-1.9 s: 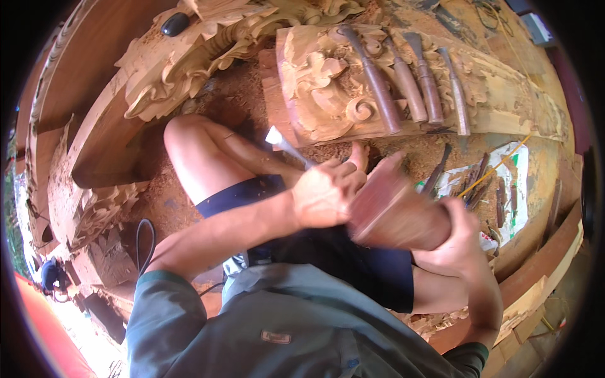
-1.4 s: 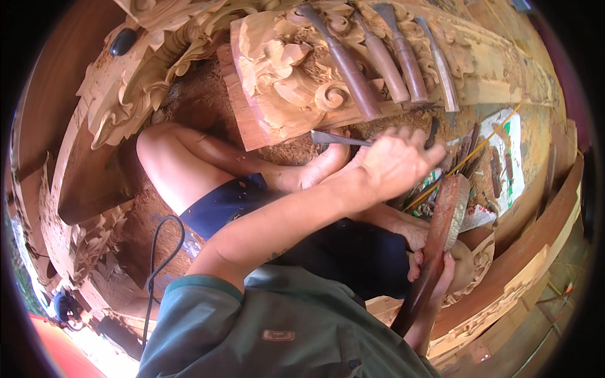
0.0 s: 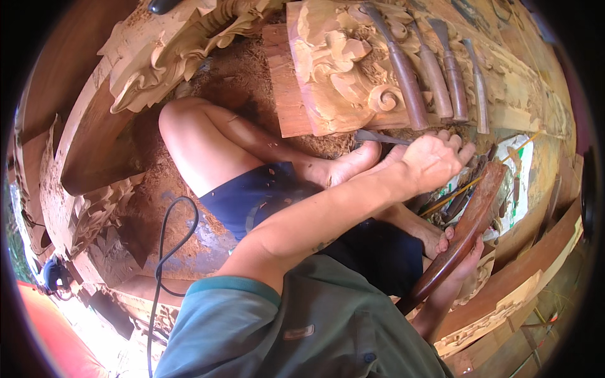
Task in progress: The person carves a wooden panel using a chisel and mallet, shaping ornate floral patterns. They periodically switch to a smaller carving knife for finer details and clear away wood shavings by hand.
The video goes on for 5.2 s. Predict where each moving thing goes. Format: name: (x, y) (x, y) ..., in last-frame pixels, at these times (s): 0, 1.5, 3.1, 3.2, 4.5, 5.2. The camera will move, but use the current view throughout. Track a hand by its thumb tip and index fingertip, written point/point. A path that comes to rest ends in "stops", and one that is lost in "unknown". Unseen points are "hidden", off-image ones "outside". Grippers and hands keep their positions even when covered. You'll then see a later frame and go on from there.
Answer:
wooden mallet: (463, 232) (456, 235) (442, 234) (431, 238) (475, 255) (445, 223)
dark-handled gouge with shiny flared tip: (416, 146) (409, 158) (383, 156) (376, 156) (411, 189) (427, 66)
long gouge with purple-brown handle: (402, 71) (402, 71) (402, 71) (402, 71) (402, 71) (441, 51)
left hand: (451, 162)/(467, 146) (446, 185)/(462, 166) (422, 176)/(440, 155) (418, 176)/(434, 154) (455, 214)/(462, 196) (455, 98)/(440, 70)
right hand: (482, 235)/(461, 216) (471, 241)/(444, 235) (455, 249)/(430, 242) (448, 248)/(424, 243) (490, 254)/(473, 240) (452, 230)/(434, 223)

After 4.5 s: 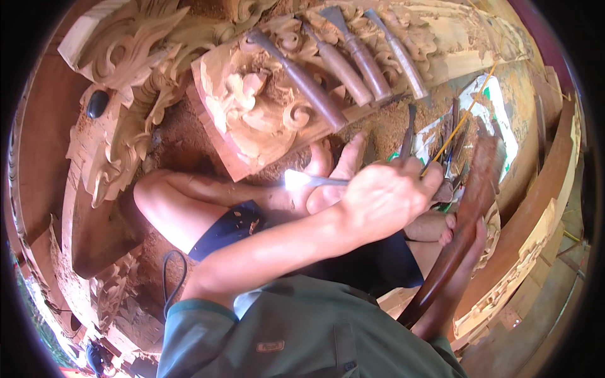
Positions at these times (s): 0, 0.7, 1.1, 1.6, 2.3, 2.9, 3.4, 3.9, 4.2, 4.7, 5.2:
wooden mallet: (465, 222) (429, 201) (432, 198) (480, 175) (486, 181) (378, 168) (376, 195) stops
dark-handled gouge with shiny flared tip: (364, 186) (334, 60) (380, 38) (378, 79) (401, 158) (401, 157) (420, 164) (420, 154) stops
long gouge with purple-brown handle: (304, 83) (332, 40) (383, 52) (372, 45) stops
left hand: (416, 196)/(418, 174) (367, 80)/(345, 58) (419, 60)/(389, 40) (438, 63)/(413, 33) (461, 166)/(442, 140) (412, 220)/(420, 209) (385, 214)/(407, 201) (315, 188)/(311, 175) (319, 187)/(316, 178) (325, 191)/(321, 178) (397, 229)/(429, 217)
right hand: (482, 215)/(460, 207) (433, 206)/(412, 205) (438, 210)/(418, 204) (479, 222)/(465, 185) (482, 225)/(465, 193) (394, 187)/(392, 174) (422, 149)/(415, 147) (432, 156)/(435, 160) (422, 168)/(428, 173) (431, 162)/(429, 170) (432, 213)/(419, 207)

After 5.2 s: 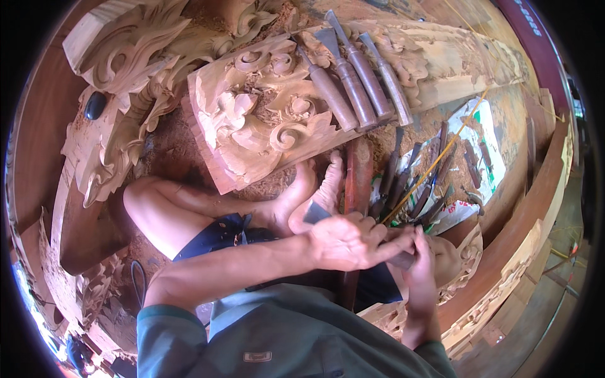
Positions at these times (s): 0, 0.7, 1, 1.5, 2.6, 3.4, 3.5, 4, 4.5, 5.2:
wooden mallet: (356, 203) (449, 243) (461, 226) (424, 184) (448, 215) (435, 226) (441, 224) (423, 219) (370, 251) (357, 260)
wide flat chisel with dark handle: (364, 236) (359, 158) (361, 157) (359, 157) (356, 156) (349, 174) (345, 179) (335, 191) (323, 197) (323, 196)
left hand: (375, 250)/(406, 240) (383, 175)/(385, 167) (384, 174)/(385, 167) (384, 174)/(384, 167) (381, 169)/(380, 162) (369, 193)/(370, 180) (370, 200)/(369, 190) (357, 212)/(355, 204) (339, 225)/(340, 216) (337, 224)/(336, 215)
right hand: (411, 236)/(399, 229) (439, 277)/(429, 243) (439, 280)/(432, 230) (405, 231)/(414, 202) (446, 245)/(426, 219) (436, 257)/(413, 228) (439, 259)/(419, 227) (426, 265)/(444, 231) (392, 233)/(395, 229) (388, 235)/(394, 228)

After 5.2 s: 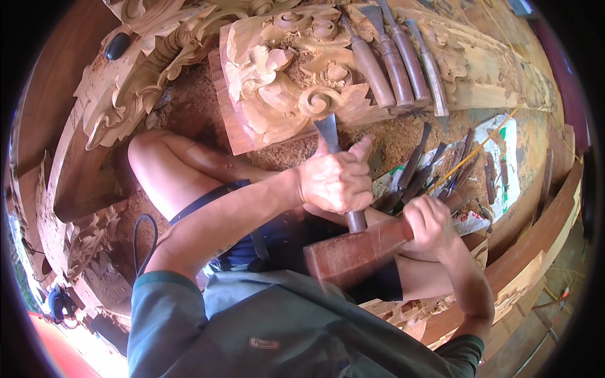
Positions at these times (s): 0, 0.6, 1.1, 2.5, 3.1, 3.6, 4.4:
wooden mallet: (369, 248) (390, 245) (380, 266) (418, 241) (414, 276) (408, 262) (516, 231)
wide flat chisel with dark handle: (341, 174) (339, 172) (338, 179) (372, 158) (361, 172) (358, 170) (390, 167)
left hand: (352, 206)/(353, 196) (355, 206)/(358, 197) (350, 212)/(355, 202) (394, 181)/(393, 173) (380, 194)/(383, 185) (380, 187)/(378, 180) (384, 199)/(391, 191)
right hand: (401, 228)/(409, 222) (419, 226)/(431, 215) (412, 234)/(415, 230) (421, 224)/(441, 205) (419, 225)/(427, 210) (411, 220)/(429, 199) (511, 215)/(525, 209)

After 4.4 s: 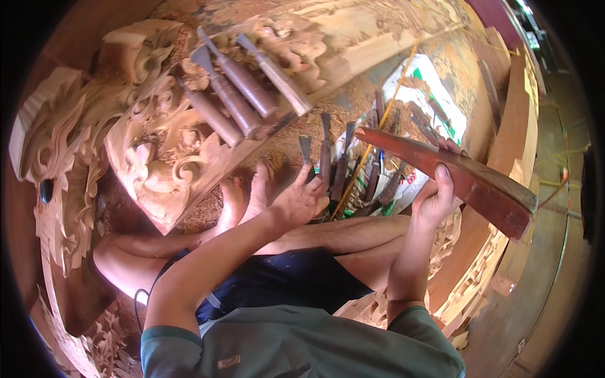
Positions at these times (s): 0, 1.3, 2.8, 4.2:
wooden mallet: (458, 178) (443, 175) (364, 245) (335, 310)
wide flat chisel with dark handle: (307, 175) (275, 183) stops
narrow chisel with pale handle: (276, 76) (243, 225) (197, 225) (187, 242)
left hand: (313, 207)/(318, 197) (330, 235)/(326, 225) (280, 234)/(268, 226) (259, 273)/(245, 255)
right hand: (441, 166)/(460, 148) (386, 170)/(413, 144) (353, 237)/(364, 202) (339, 258)/(330, 247)

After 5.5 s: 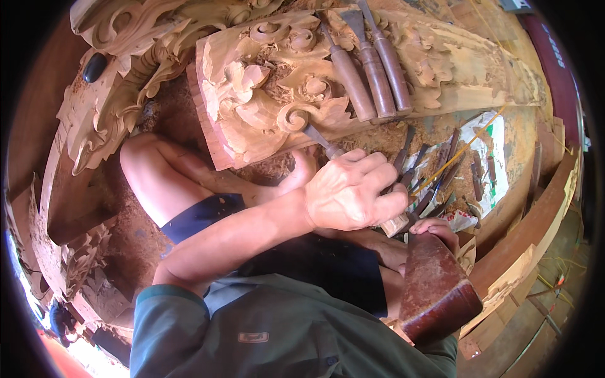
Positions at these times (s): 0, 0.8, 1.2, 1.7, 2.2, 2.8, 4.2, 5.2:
wooden mallet: (435, 285) (465, 238) (466, 233) (455, 179) (501, 168) (478, 121) (507, 124) (488, 167)
narrow chisel with pale handle: (359, 180) (386, 194) (370, 143) (376, 140) (393, 92) (385, 88) (380, 78) (326, 31)
left hand: (383, 208)/(390, 193) (401, 229)/(407, 212) (410, 167)/(411, 158) (404, 162)/(402, 154) (436, 96)/(436, 82) (421, 85)/(425, 65) (415, 81)/(412, 42) (351, 10)/(340, 24)
right hand: (418, 251)/(430, 230) (409, 251)/(437, 210) (413, 258)/(437, 208) (429, 225)/(451, 178) (521, 207)/(487, 157) (458, 155)/(470, 129) (479, 147)/(486, 123) (444, 201)/(455, 178)

